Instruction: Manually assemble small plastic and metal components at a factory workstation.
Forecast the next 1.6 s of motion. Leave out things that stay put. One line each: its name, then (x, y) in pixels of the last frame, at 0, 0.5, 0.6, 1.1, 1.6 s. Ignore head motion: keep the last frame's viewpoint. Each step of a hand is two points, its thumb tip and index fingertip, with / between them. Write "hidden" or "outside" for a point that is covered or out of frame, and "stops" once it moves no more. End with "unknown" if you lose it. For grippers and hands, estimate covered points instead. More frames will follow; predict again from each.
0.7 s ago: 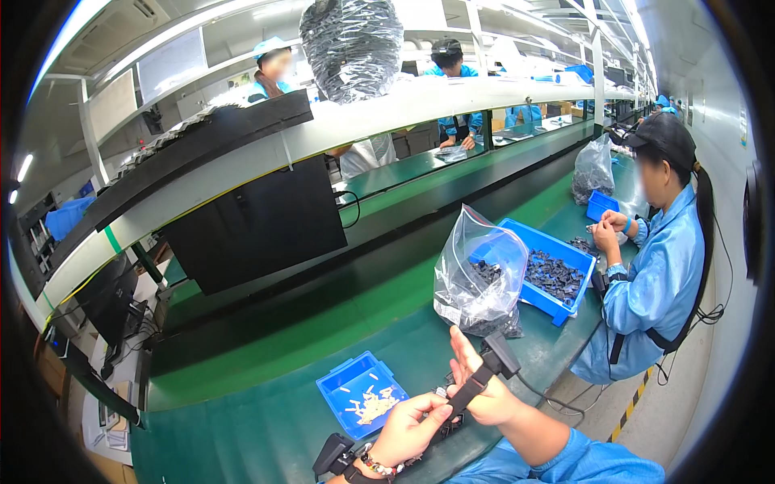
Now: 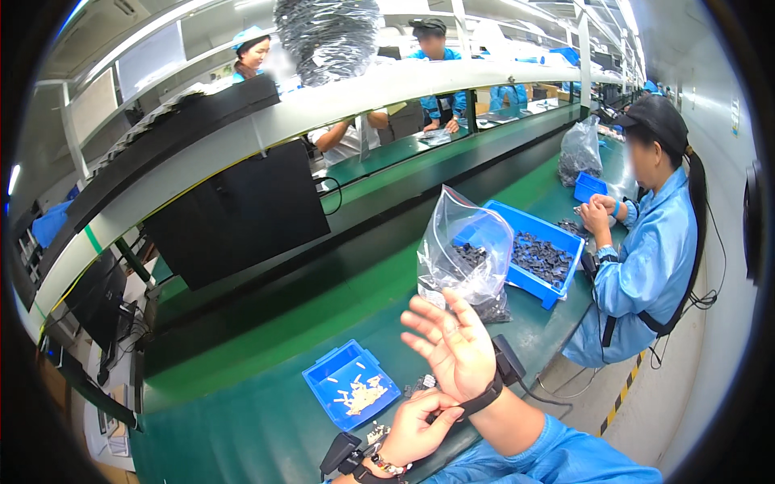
left hand: (462, 410)/(461, 408) (446, 412)/(442, 404) (443, 414)/(434, 391) (437, 416)/(427, 374) (438, 417)/(415, 379)
right hand: (447, 324)/(442, 289) (386, 340)/(381, 329) (370, 359)/(363, 349) (340, 399)/(321, 387) (326, 390)/(321, 385)

